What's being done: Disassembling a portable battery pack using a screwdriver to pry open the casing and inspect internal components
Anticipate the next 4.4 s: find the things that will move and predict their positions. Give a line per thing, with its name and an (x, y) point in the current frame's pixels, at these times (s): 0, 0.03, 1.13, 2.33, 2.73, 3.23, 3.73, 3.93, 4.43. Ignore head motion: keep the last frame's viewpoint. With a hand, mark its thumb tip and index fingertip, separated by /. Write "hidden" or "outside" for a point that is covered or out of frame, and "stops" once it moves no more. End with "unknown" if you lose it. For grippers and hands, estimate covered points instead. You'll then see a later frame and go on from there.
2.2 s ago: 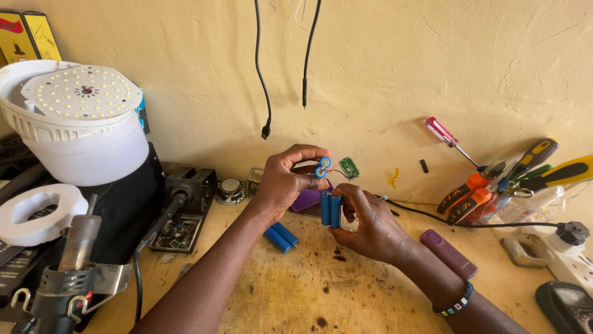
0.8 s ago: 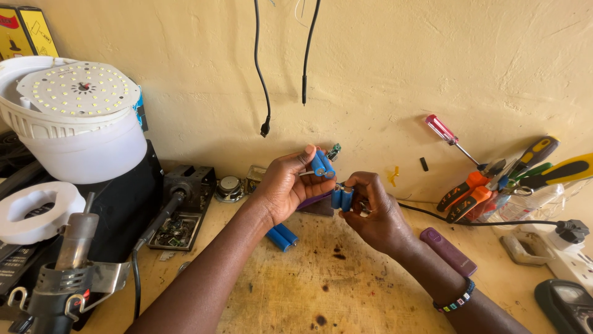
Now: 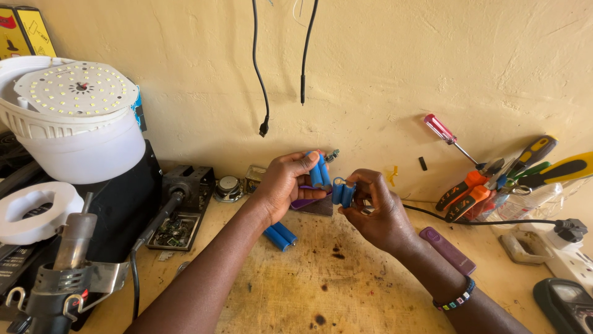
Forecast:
blue battery pair with green circuit board: (319, 172) (320, 173) (318, 189) (313, 182) (308, 172) (324, 185) (330, 192) (329, 199) (323, 198)
blue battery pair with wire connector: (343, 193) (343, 192) (342, 190) (341, 194) (333, 222) (335, 239) stops
left hand: (318, 152)/(325, 155) (319, 153)/(325, 156) (322, 172)/(323, 164) (320, 166)/(321, 156) (311, 155)/(314, 146) (331, 170)/(332, 158) (343, 191)/(342, 162) (347, 191)/(347, 168) (343, 175)/(347, 181)
right hand: (345, 209)/(351, 180) (345, 209)/(351, 178) (339, 216)/(344, 170) (339, 224)/(343, 173) (333, 251)/(337, 206) (340, 205)/(340, 198) (357, 181)/(354, 178) (362, 181)/(358, 177) (364, 177)/(355, 180)

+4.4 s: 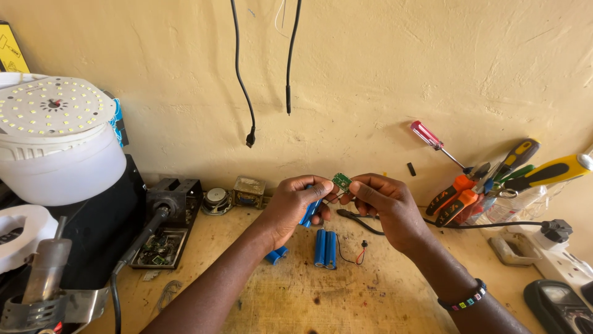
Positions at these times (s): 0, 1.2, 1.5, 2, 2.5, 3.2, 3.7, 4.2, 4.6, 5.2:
blue battery pair with green circuit board: (311, 208) (312, 207) (307, 202) stops
small black wire cutters: (355, 218) (355, 218) (355, 218) (355, 218) (355, 218) (401, 181) (423, 188) (425, 183) (423, 186) (421, 191)
dark metal tweezers: hidden hidden (372, 216) (369, 236) (370, 241) stops
left hand: (331, 184)/(335, 189) (309, 194)/(328, 178) (304, 189)/(317, 175) (305, 183)/(316, 178) (303, 181)/(316, 175) (309, 186)/(321, 181) stops
right hand: (352, 185)/(343, 188) (353, 188)/(343, 193) (356, 180)/(345, 181) (346, 218)/(340, 207) (364, 209)/(359, 207) (397, 188)/(398, 184) (424, 194)/(429, 188) (422, 187)/(436, 177) (428, 184)/(440, 181) (426, 185)/(431, 194)

